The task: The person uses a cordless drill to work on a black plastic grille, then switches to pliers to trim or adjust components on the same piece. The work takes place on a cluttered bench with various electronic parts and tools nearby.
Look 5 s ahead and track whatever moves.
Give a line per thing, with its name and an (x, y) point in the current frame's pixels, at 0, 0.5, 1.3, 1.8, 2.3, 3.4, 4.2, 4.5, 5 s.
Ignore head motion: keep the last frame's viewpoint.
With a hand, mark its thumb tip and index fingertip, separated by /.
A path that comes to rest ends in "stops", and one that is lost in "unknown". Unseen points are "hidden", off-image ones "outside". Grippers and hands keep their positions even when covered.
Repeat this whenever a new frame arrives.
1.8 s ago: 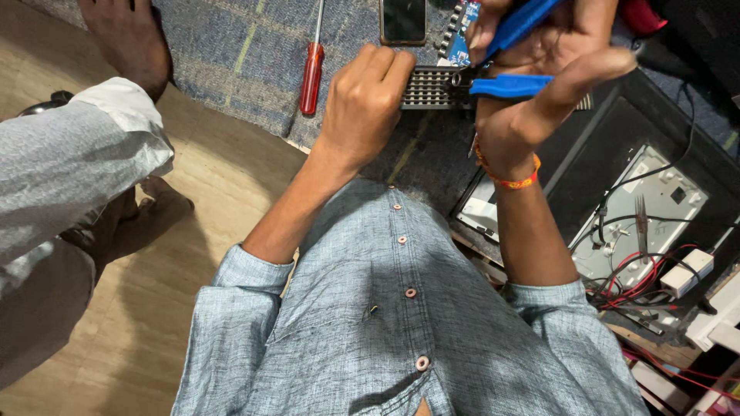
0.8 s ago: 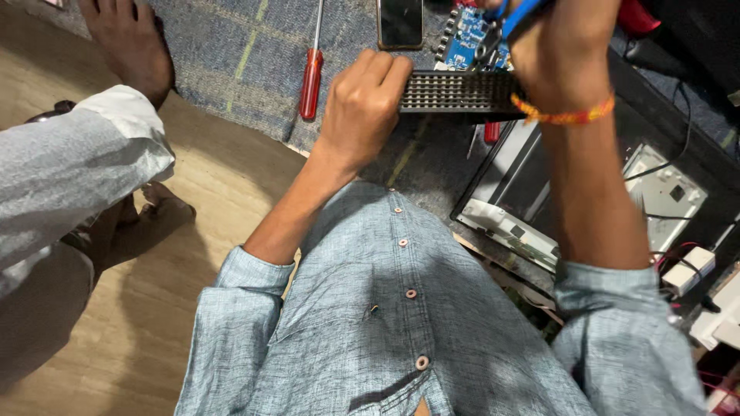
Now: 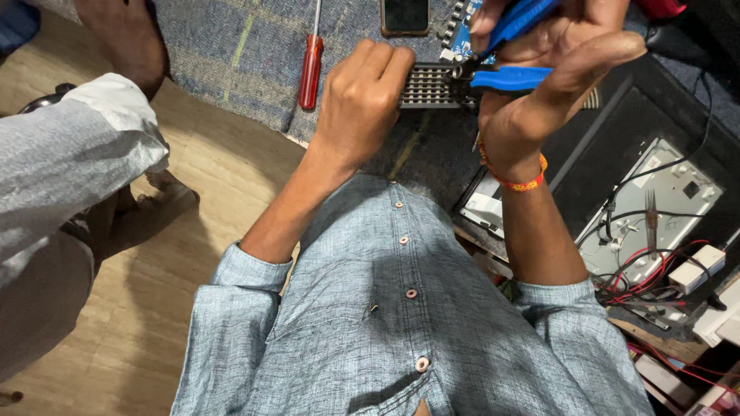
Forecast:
black plastic grille: (467, 87) (466, 84) (479, 78) (468, 117) (472, 127) (478, 125) (479, 123) (471, 118) (468, 113)
blue-handled cutting pliers: (504, 53) (463, 30) (579, 62) (631, 76) (666, 123) (657, 139) (615, 113) (557, 84) (527, 94)
left hand: (395, 74)/(401, 67) (404, 76)/(406, 62) (391, 65)/(405, 55) (401, 102)/(409, 85) (397, 119)/(410, 97) (402, 115)/(414, 94) (404, 112)/(414, 92) (405, 109)/(414, 90) (410, 99)/(412, 84)
right hand: (628, 68)/outside (437, 84)/outside unknown

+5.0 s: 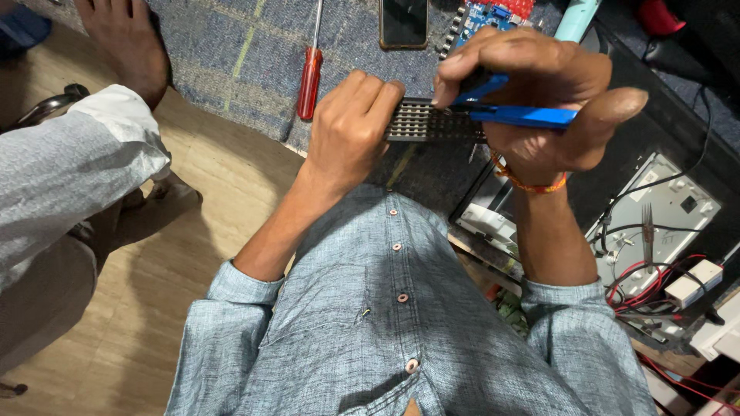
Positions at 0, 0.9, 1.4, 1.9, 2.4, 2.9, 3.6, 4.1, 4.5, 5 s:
blue-handled cutting pliers: (497, 104) (488, 132) (509, 106) (555, 124) (521, 113) (494, 123) (550, 92) (549, 105) (530, 120) (520, 126)
right hand: (637, 113)/(486, 61) (483, 160)/(431, 137) (621, 107)/(519, 81) (692, 134)/(584, 92) (621, 130)/(502, 56) (509, 162)/(423, 105) (699, 96)/(564, 71) (687, 121)/(561, 64) (647, 137)/(501, 101) (568, 154)/(471, 119)

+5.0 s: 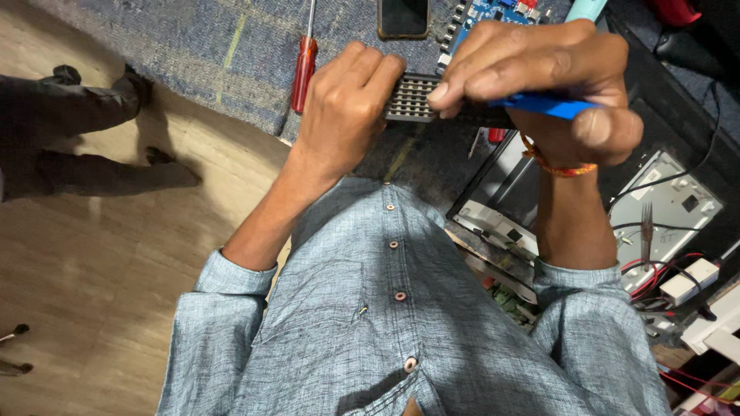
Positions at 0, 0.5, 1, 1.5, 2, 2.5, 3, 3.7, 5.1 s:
blue-handled cutting pliers: (532, 104) (514, 106) (552, 71) (588, 86) (547, 92) (544, 92) (565, 95) (607, 79) (589, 91)
right hand: (586, 135)/(477, 98) (524, 128)/(463, 95) (698, 81)/(564, 49) outside/(642, 32) (694, 99)/(506, 55) (557, 113)/(481, 96) (697, 95)/(615, 62) outside/(671, 16) outside/(656, 44)

